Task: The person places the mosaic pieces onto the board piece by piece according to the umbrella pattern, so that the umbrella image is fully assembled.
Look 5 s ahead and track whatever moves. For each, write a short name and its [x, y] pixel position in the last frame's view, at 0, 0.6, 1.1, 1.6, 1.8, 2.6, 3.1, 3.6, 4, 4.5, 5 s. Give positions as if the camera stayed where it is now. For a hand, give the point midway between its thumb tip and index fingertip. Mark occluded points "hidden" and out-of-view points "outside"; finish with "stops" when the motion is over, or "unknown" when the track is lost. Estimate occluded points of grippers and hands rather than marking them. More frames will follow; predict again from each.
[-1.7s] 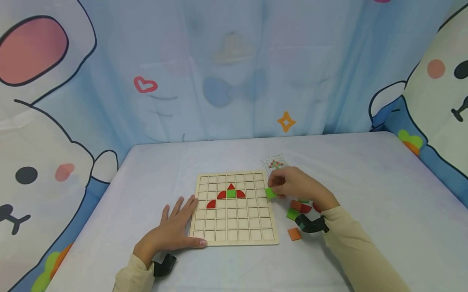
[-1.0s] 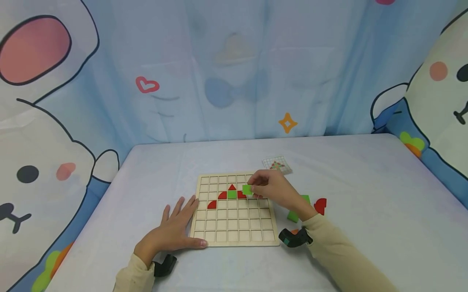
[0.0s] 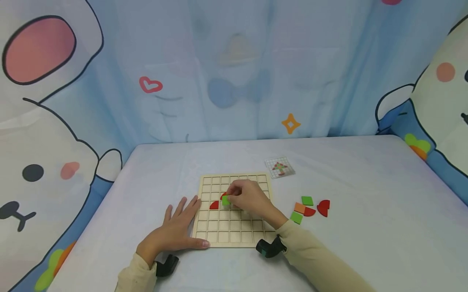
orange square mosaic tile: [300, 208] [300, 208] [300, 208] [300, 208] [300, 208] [300, 208] [300, 208] [300, 208] [300, 208] [297, 204] [295, 197]
right hand: [241, 196] [239, 199] [239, 200] [239, 200] [238, 200] [241, 197] [281, 181] [304, 189] [307, 204] [306, 203] [304, 193]

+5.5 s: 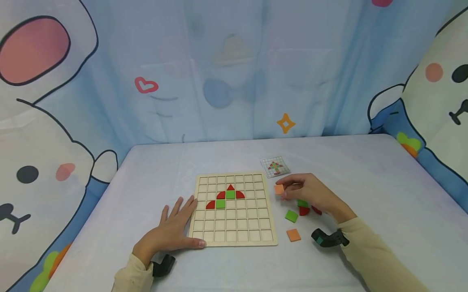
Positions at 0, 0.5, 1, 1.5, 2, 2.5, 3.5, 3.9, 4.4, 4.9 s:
orange square mosaic tile: [279, 189] [256, 192] [237, 199] [232, 202] stops
right hand: [291, 188] [269, 192] [250, 199] [245, 201] [243, 201] [243, 202] [299, 185] [312, 196] [311, 201] [305, 195]

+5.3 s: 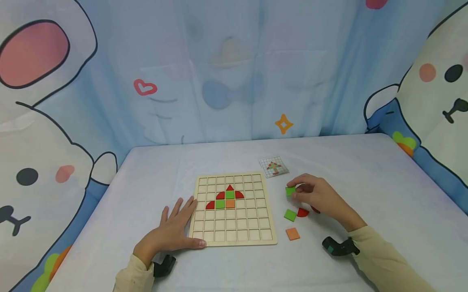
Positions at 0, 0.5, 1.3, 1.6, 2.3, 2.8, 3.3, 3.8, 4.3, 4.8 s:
green square mosaic tile: [290, 191] [286, 195] [285, 194] [275, 194] [247, 199] [242, 203] stops
right hand: [300, 190] [298, 192] [296, 193] [286, 193] [259, 197] [254, 201] [252, 201] [252, 201] [254, 201] [275, 193]

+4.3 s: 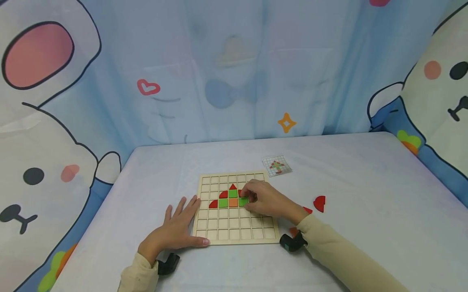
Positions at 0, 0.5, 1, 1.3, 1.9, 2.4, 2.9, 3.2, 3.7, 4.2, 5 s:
red quarter-circle mosaic tile: [320, 200] [320, 200] [320, 200] [320, 200] [322, 201] [325, 204] [324, 204] [324, 201] [313, 195] [294, 193] [268, 195]
right hand: [257, 200] [278, 192] [307, 192] [322, 194] [331, 201] [334, 204] [331, 205] [330, 202] [320, 196] [303, 193] [277, 196]

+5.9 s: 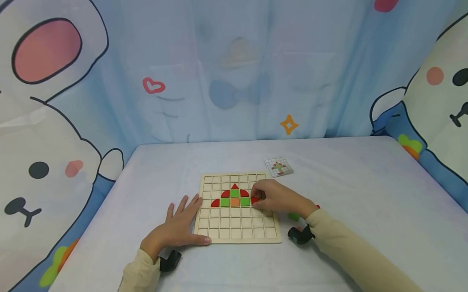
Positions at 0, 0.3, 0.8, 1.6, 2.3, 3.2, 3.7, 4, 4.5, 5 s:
green square mosaic tile: [295, 217] [295, 217] [295, 217] [295, 217] [295, 215] [286, 207] [270, 204] [259, 203] [241, 205] [236, 210]
right hand: [265, 201] [265, 201] [264, 201] [288, 199] [306, 212] [299, 206] [285, 204] [274, 204] [257, 206] [251, 208]

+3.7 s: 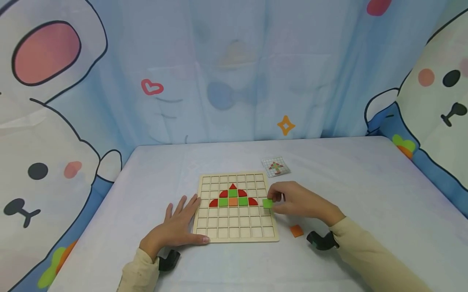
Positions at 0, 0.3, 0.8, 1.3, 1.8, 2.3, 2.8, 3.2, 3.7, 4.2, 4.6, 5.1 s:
green square mosaic tile: [268, 204] [256, 202] [239, 205] [234, 209] stops
orange square mosaic tile: [297, 231] [297, 231] [297, 231] [297, 231] [297, 231] [297, 231] [297, 231] [297, 231] [297, 231] [294, 231] [284, 223] [263, 220]
right hand: [282, 203] [272, 203] [255, 205] [249, 208] [249, 209] [251, 207] [266, 205] [283, 210] [300, 225] [303, 231] [295, 222] [274, 219]

